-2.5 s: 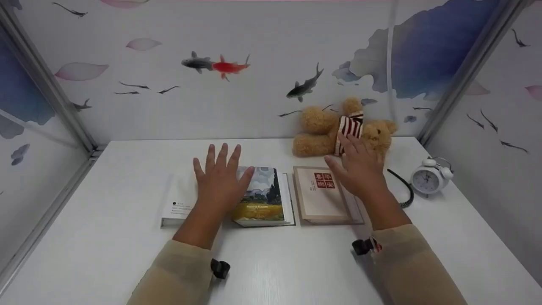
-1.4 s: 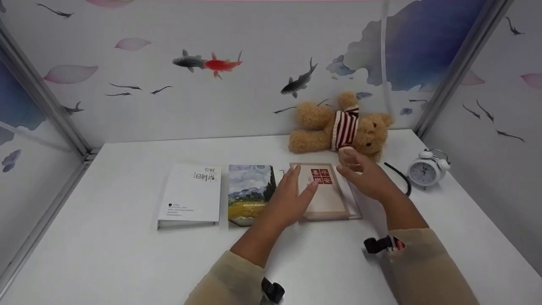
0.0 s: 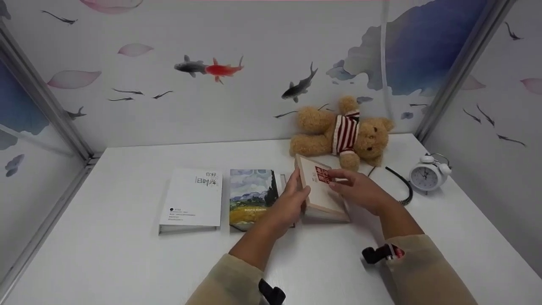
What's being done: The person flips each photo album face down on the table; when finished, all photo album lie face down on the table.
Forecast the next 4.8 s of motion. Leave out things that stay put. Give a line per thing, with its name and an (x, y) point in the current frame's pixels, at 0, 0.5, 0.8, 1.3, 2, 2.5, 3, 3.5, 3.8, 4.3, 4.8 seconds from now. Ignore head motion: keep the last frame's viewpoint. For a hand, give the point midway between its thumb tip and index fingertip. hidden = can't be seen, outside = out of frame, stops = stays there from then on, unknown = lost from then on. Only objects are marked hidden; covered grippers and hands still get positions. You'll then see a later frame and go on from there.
tan photo album with red characters: (323, 189) (320, 186) (319, 182) (318, 180) (332, 183) (336, 185) (335, 188) (330, 191) stops
left hand: (307, 175) (303, 170) (304, 171) (308, 167) (316, 174) (314, 181) (310, 179) (305, 177) (301, 174) (282, 166) (246, 160)
right hand: (331, 179) (327, 177) (325, 167) (329, 157) (343, 156) (348, 160) (350, 163) (346, 172) (345, 173) (326, 164) (289, 160)

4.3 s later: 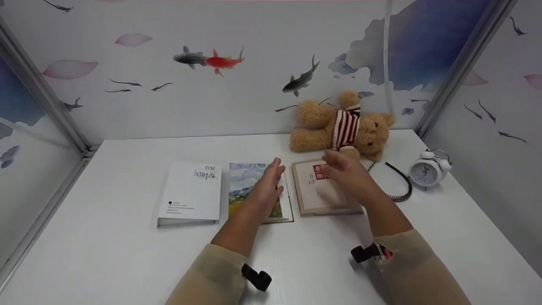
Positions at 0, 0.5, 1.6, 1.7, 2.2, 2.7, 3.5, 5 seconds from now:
landscape painting photo album: (258, 193) (258, 193) (258, 193) (258, 193) (257, 193) (256, 190) (256, 182) (270, 177)
left hand: (282, 160) (246, 154) (228, 159) (228, 159) (233, 163) (233, 161) (235, 156) (247, 167)
right hand: (326, 159) (289, 154) (276, 162) (276, 163) (273, 169) (268, 172) (263, 167) (281, 154)

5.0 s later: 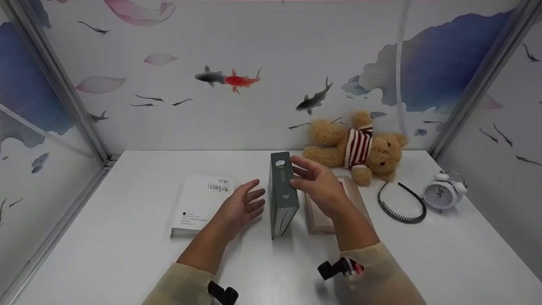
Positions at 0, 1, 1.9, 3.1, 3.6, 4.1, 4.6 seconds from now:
landscape painting photo album: (283, 192) (275, 197) (272, 201) stops
left hand: (260, 182) (255, 183) (252, 181) (174, 182) (187, 191) (188, 185) (187, 174)
right hand: (294, 170) (303, 175) (297, 181) (230, 188) (226, 197) (224, 197) (223, 191)

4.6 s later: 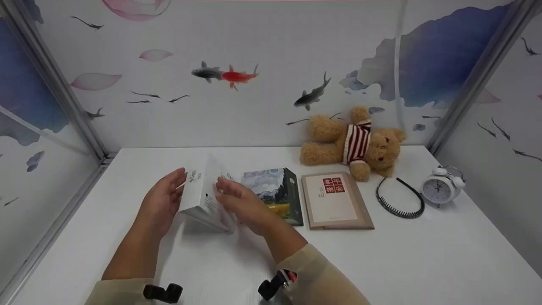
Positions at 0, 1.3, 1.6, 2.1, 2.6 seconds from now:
left hand: (184, 171) (198, 174) (199, 184) (195, 185) (186, 184)
right hand: (221, 187) (228, 174) (232, 174) (235, 175) (234, 180)

